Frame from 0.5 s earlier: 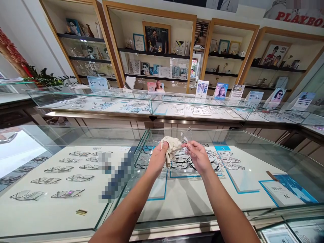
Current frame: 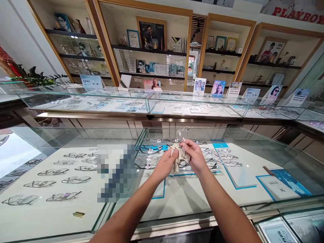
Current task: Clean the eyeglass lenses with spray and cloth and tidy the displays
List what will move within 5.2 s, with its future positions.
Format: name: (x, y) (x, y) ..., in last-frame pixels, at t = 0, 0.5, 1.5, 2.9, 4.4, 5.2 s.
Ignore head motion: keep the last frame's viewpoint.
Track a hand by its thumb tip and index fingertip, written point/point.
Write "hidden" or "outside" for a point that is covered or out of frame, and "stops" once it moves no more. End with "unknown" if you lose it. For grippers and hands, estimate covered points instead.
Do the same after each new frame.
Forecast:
cream cleaning cloth: (178, 155) (174, 155) (178, 156) (172, 155) (176, 155) (172, 146)
thin silver-framed eyeglasses: (180, 140) (176, 143) (177, 143) (175, 146) (177, 144) (174, 148)
left hand: (179, 149)/(184, 151) (178, 147)/(181, 146) (179, 149)/(182, 144) (174, 146)/(177, 144) (174, 144)/(178, 149) (173, 146)/(175, 146)
right hand: (183, 144)/(182, 146) (176, 151)/(177, 146) (179, 147)/(178, 144) (177, 153)/(174, 147) (180, 145)/(179, 146) (175, 152)/(175, 155)

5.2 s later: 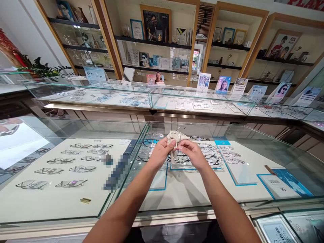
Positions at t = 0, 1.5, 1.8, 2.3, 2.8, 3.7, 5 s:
cream cleaning cloth: (175, 140) (177, 150) (180, 151) (179, 154) (173, 154) (178, 184) (178, 184)
thin silver-framed eyeglasses: (177, 143) (180, 137) (181, 138) (180, 139) (203, 128) (180, 142) (182, 112)
left hand: (176, 141)/(178, 141) (184, 146)/(185, 148) (184, 148)/(183, 149) (180, 143)/(183, 151) (174, 141)/(173, 153) (181, 148)/(173, 129) (178, 115)/(164, 102)
right hand: (178, 147)/(177, 150) (183, 142)/(181, 144) (183, 143)/(182, 144) (182, 142)/(182, 143) (206, 131)/(205, 133) (188, 140)/(186, 145) (192, 118)/(203, 105)

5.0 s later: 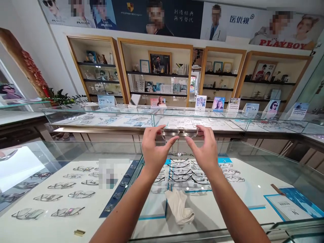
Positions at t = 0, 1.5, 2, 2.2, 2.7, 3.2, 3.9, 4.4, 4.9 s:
thin silver-framed eyeglasses: (180, 133) (184, 127) (184, 128) (184, 129) (182, 128) stops
left hand: (177, 136)/(166, 127) (177, 132)/(167, 125) (178, 133)/(167, 126) (178, 133)/(165, 125) (179, 134)/(165, 125) (178, 133)/(165, 125) (176, 134)/(161, 122) stops
right hand: (188, 137)/(196, 127) (192, 133)/(201, 123) (193, 133)/(202, 123) (191, 133)/(202, 124) (190, 132)/(200, 124) (191, 133)/(201, 124) (204, 124)/(202, 121) (203, 124)/(200, 124) (203, 124)/(200, 125)

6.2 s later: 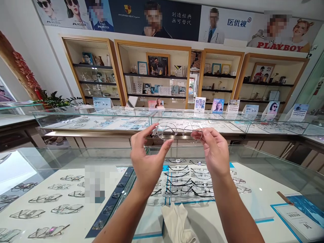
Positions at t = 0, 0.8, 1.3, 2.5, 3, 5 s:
thin silver-framed eyeglasses: (180, 131) (178, 136) (178, 143) (225, 166) (224, 173) hidden
left hand: (171, 139)/(156, 125) (177, 146)/(172, 129) (178, 151)/(174, 131) (158, 159)/(157, 154) (160, 163)/(154, 161) (163, 171)/(146, 183)
right hand: (204, 130)/(199, 133) (186, 142)/(186, 146) (184, 149)/(186, 151) (227, 157)/(227, 159) (228, 163)/(233, 167) (194, 153)/(193, 159)

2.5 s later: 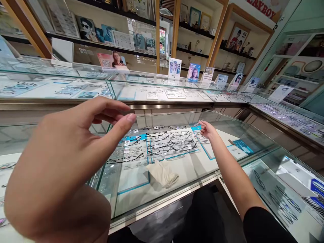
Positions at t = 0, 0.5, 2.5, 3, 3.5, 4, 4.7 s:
black-framed eyeglasses with white tag: hidden hidden (175, 129) (158, 120) (155, 119) (157, 110) (154, 117)
left hand: (134, 119)/(131, 116) (136, 126)/(127, 127) (142, 135)/(121, 149) (138, 136)/(126, 148) (158, 120)/(157, 124) (158, 112)/(154, 118) (157, 112)/(151, 121)
right hand: (200, 121)/(200, 122) (200, 126)/(204, 128) (174, 116)/(173, 122) (165, 104)/(165, 114) (166, 103)/(168, 114) (171, 102)/(173, 109) (157, 118)/(160, 121)

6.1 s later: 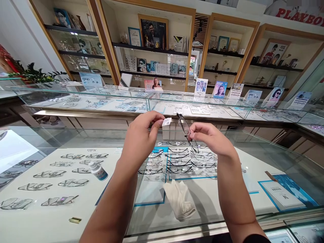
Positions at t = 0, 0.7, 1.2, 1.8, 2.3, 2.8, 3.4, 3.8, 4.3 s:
black-framed eyeglasses with white tag: (186, 132) (190, 127) (190, 129) (205, 117) (206, 121) (176, 135) (190, 142) (186, 145) (179, 151)
small white spray bottle with blue label: (98, 171) (98, 171) (98, 171) (98, 171) (96, 173) (93, 175) (147, 157) (162, 152) (166, 154)
left hand: (161, 121)/(164, 123) (171, 126)/(174, 124) (176, 128)/(180, 115) (173, 132)/(172, 129) (158, 141)/(157, 130) (103, 173)/(90, 167) (145, 149)/(149, 158) (155, 140)/(162, 159) (166, 148)/(168, 160)
right hand: (189, 136)/(192, 138) (192, 129)/(196, 131) (191, 131)/(195, 134) (207, 118)/(208, 119) (204, 121)/(204, 122) (170, 143)/(177, 139) (188, 145)/(190, 144) (186, 146)/(186, 149) (177, 155)/(179, 157)

